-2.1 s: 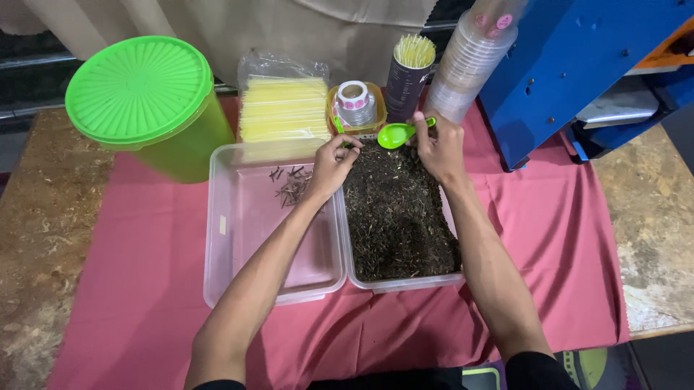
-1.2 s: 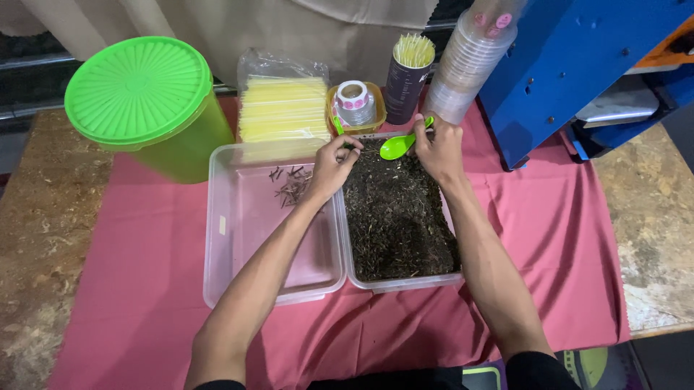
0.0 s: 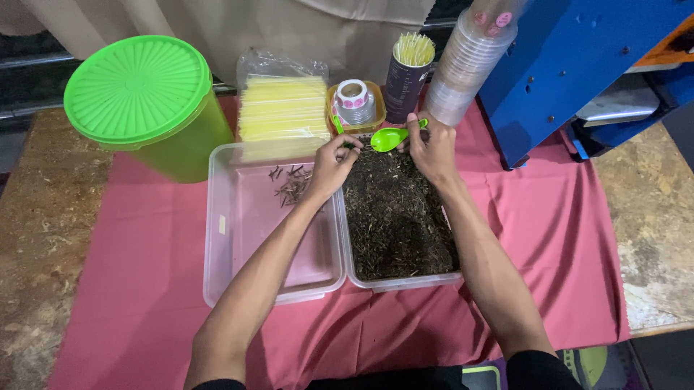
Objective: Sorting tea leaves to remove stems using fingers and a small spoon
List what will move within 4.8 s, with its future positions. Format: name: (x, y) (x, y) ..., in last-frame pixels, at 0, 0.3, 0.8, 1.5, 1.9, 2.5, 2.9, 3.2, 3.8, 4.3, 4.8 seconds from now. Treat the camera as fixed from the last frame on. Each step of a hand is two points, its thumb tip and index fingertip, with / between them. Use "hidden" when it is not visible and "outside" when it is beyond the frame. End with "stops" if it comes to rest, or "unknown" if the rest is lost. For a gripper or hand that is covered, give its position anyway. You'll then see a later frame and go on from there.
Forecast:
green plastic spoon: (397, 135) (395, 135) (397, 136) (397, 138) (397, 139) (397, 138) (397, 139) (394, 139) (393, 142) (413, 130) (430, 139)
small brown tea stem: hidden (374, 146) (373, 142) (371, 147) (371, 150) (367, 149) (367, 148) (351, 137) hidden hidden hidden
left hand: (358, 151)/(364, 144) (360, 150)/(366, 143) (357, 152)/(364, 146) (365, 160)/(370, 146) (366, 157)/(372, 149) (362, 151)/(367, 144) (363, 151)/(364, 144) (347, 145)/(350, 136) (306, 172)/(309, 168) (326, 155)/(331, 150) (355, 142)/(359, 138)
right hand: (407, 116)/(402, 129) (407, 115)/(403, 127) (411, 116)/(404, 128) (414, 115)/(408, 127) (407, 117)/(401, 127) (412, 116)/(407, 128) (404, 117)/(399, 127) (403, 118)/(399, 129) (399, 119)/(395, 130) (433, 108)/(428, 121) (437, 107)/(443, 120)

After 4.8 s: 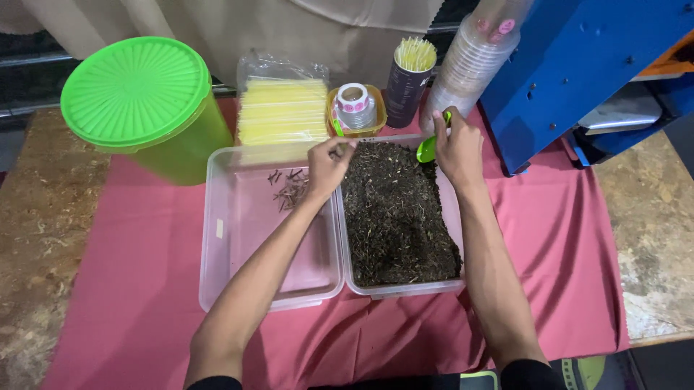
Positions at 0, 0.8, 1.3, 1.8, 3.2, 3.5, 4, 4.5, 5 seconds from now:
green plastic spoon: (429, 145) (388, 144) (369, 145) (379, 160) (364, 255) (362, 217) (394, 162) (362, 184) (383, 158)
left hand: (354, 146)/(358, 142) (344, 147)/(352, 137) (343, 146)/(345, 136) stops
right hand: (437, 114)/(443, 126) (399, 142)/(391, 137) (385, 145)/(374, 146) (398, 144)/(384, 140) (367, 249)/(357, 253) (366, 211)/(353, 212) (401, 142)/(397, 142) (369, 165)/(362, 164) (390, 141)/(388, 139)

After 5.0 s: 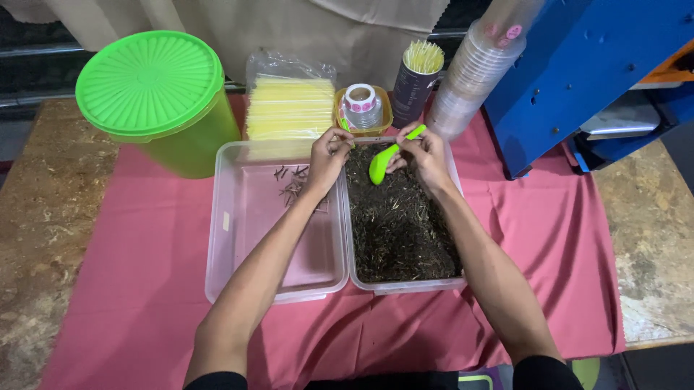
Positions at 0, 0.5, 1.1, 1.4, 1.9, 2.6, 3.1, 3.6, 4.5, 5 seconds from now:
green plastic spoon: (388, 155) (372, 136) (371, 145) (392, 145) (416, 136) (418, 151) (407, 180) (408, 195) (396, 164) (385, 150)
left hand: (350, 144)/(354, 138) (345, 141)/(343, 134) (346, 141)/(344, 134) (347, 142)/(345, 136) (351, 148)/(356, 141) (354, 151)/(363, 147) stops
right hand: (396, 139)/(394, 136) (383, 135)/(389, 136) (378, 142)/(382, 141) (402, 139)/(403, 138) (428, 119)/(429, 119) (434, 121)/(432, 126) (418, 173)/(419, 177) (415, 190)/(420, 196) (402, 167)/(403, 165) (395, 148)/(393, 146)

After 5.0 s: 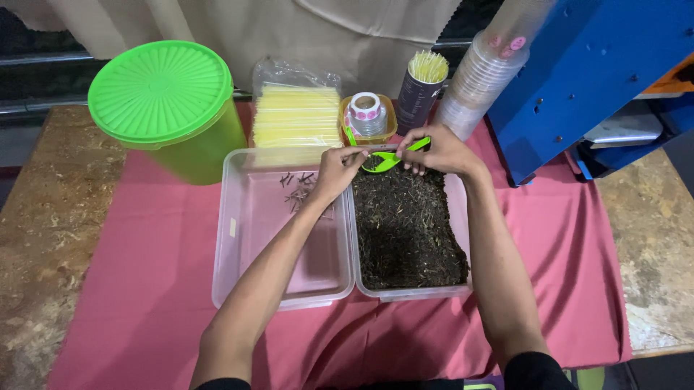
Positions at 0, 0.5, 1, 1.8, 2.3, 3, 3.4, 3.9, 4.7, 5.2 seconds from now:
green plastic spoon: (391, 158) (393, 156) (398, 155) (439, 175) (414, 167) (422, 141) (427, 155) (437, 161) (405, 166) (402, 150)
right hand: (401, 156)/(399, 154) (402, 153)/(399, 149) (406, 147)/(405, 142) (428, 145)/(432, 160) (411, 137)/(414, 155) (426, 123)/(430, 136) (434, 125)/(439, 137) (443, 131)/(446, 136) (404, 144)/(411, 155) (407, 139)/(406, 145)

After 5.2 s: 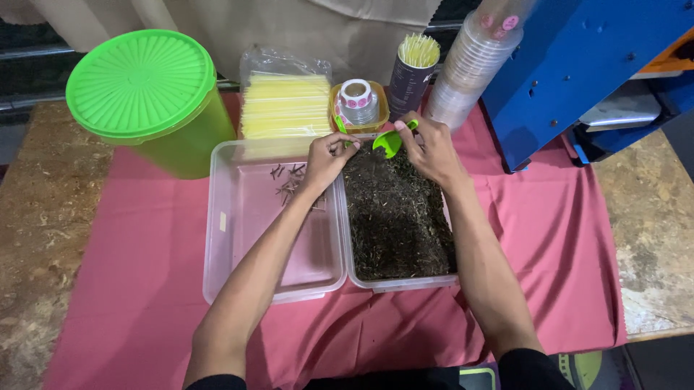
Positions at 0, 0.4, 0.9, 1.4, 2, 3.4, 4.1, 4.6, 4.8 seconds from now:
green plastic spoon: (394, 139) (414, 125) (414, 132) (430, 136) (418, 125) (405, 141) stops
right hand: (399, 127)/(398, 134) (420, 109)/(422, 122) (427, 110)/(429, 125) (435, 111)/(439, 125) (411, 132)/(414, 136) (412, 118)/(417, 133) stops

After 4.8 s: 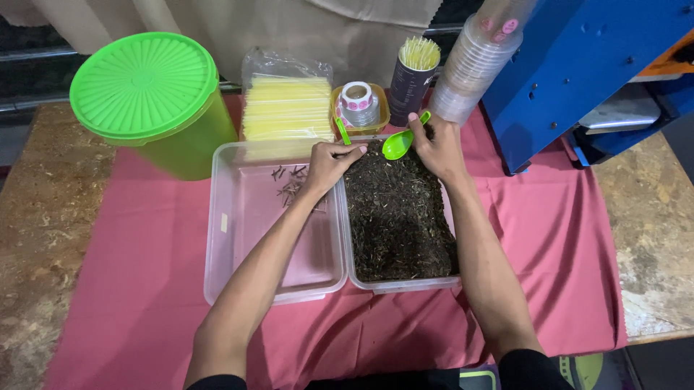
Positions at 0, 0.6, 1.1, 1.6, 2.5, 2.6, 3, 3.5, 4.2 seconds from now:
left hand: (362, 153)/(363, 143) (362, 154)/(363, 145) (363, 153)/(364, 144) (363, 150)/(365, 143) (366, 161)/(369, 151) (367, 164)/(370, 153) (367, 167)/(370, 153) (370, 168)/(374, 160) (368, 158)/(369, 150)

